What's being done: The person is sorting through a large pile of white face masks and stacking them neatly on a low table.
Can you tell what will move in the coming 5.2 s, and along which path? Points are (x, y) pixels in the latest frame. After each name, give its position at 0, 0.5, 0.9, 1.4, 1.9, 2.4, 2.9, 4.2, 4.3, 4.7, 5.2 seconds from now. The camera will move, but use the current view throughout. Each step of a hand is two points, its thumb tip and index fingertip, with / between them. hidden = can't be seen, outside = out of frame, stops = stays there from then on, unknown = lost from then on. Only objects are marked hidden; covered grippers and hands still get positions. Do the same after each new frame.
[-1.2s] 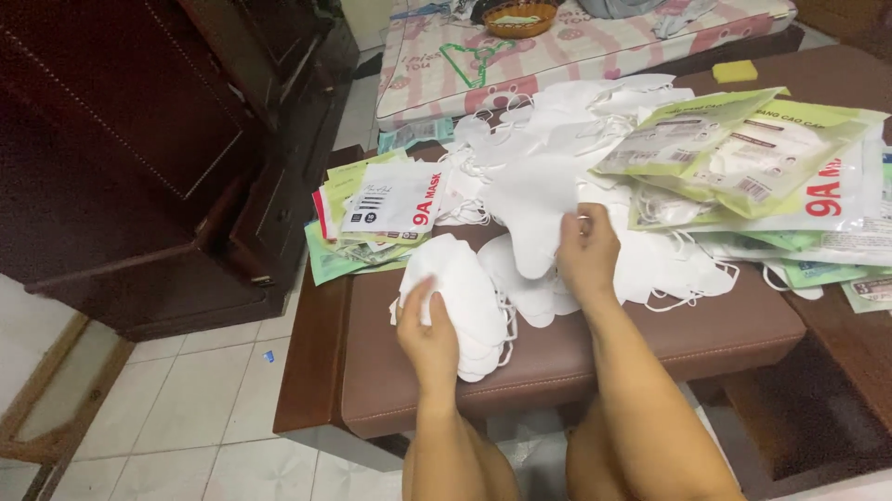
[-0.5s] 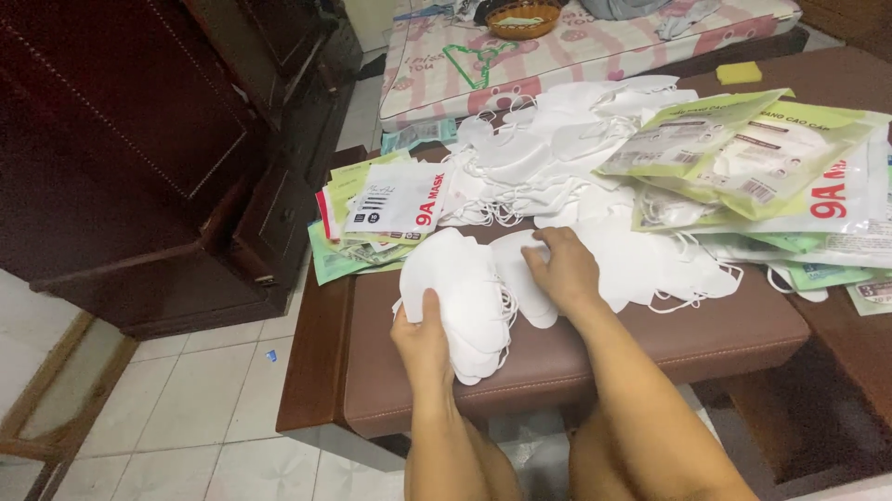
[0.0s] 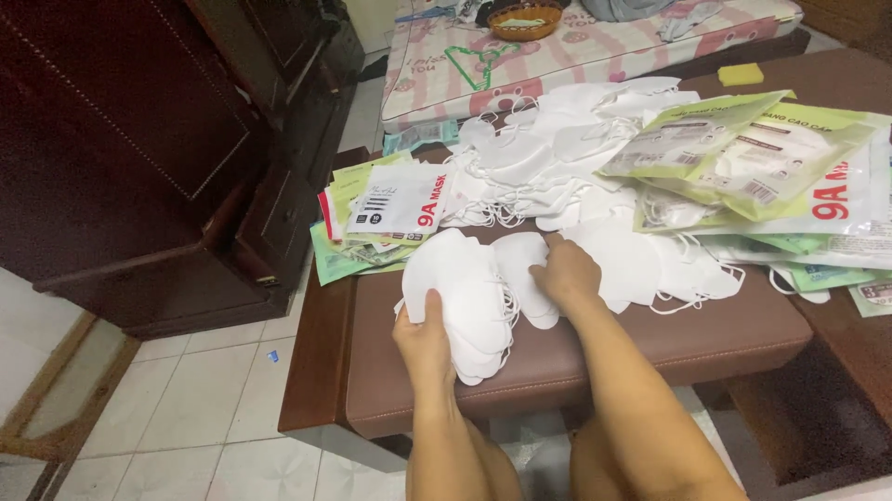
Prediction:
stack of white face masks: (460, 303) (465, 306) (471, 323) (475, 313) (475, 310) (487, 317) (496, 311) (507, 297) (501, 295) (518, 323) (525, 332)
white face mask: (524, 274) (514, 241) (466, 290) (469, 295) (468, 291) hidden hidden hidden hidden hidden hidden
white face mask: hidden hidden (526, 252) (531, 274) (550, 215) (478, 270) (485, 264) (501, 270) (497, 269) hidden hidden
white face mask: hidden hidden hidden hidden hidden hidden hidden (590, 264) (584, 306) (538, 248) (529, 286)
left hand: (434, 289)/(426, 285) (441, 292)/(423, 282) (429, 281)/(416, 271) (456, 291)/(401, 269) (457, 290)/(412, 264) (468, 288)/(421, 249) (456, 279)/(465, 277) (493, 276)/(486, 271) stops
right hand: (539, 268)/(552, 242) (544, 231)/(547, 224) (483, 279)/(491, 267) (533, 271)/(552, 242) (560, 218)/(565, 221) (498, 270)/(507, 265) (505, 255)/(519, 249) (622, 224)/(623, 214) (591, 243)/(587, 224) (613, 239)/(582, 200) (551, 255)/(548, 244)

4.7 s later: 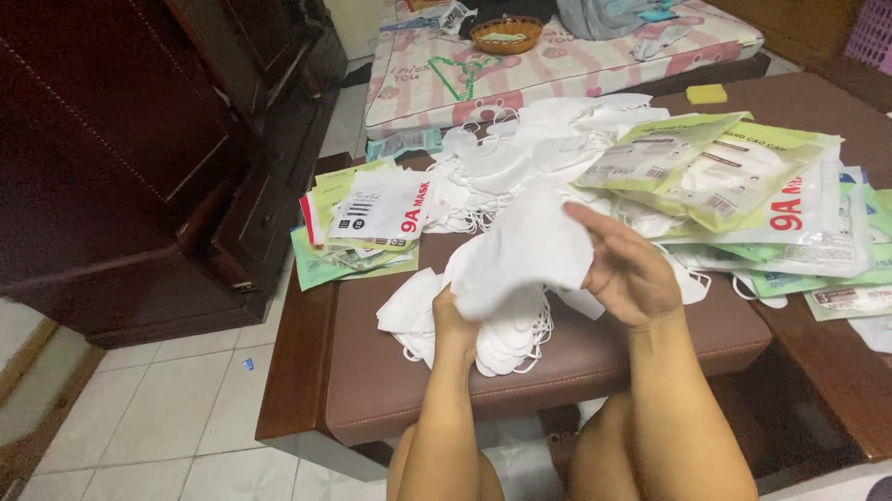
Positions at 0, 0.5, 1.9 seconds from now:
stack of white face masks: (505, 327) (511, 336) (549, 308)
white face mask: (527, 253) (516, 291) (542, 282)
left hand: (485, 282)/(474, 274) (484, 284)/(477, 272) (519, 285)/(511, 292)
right hand: (598, 246)/(569, 208) (538, 261)/(535, 250) (428, 312)/(429, 307)

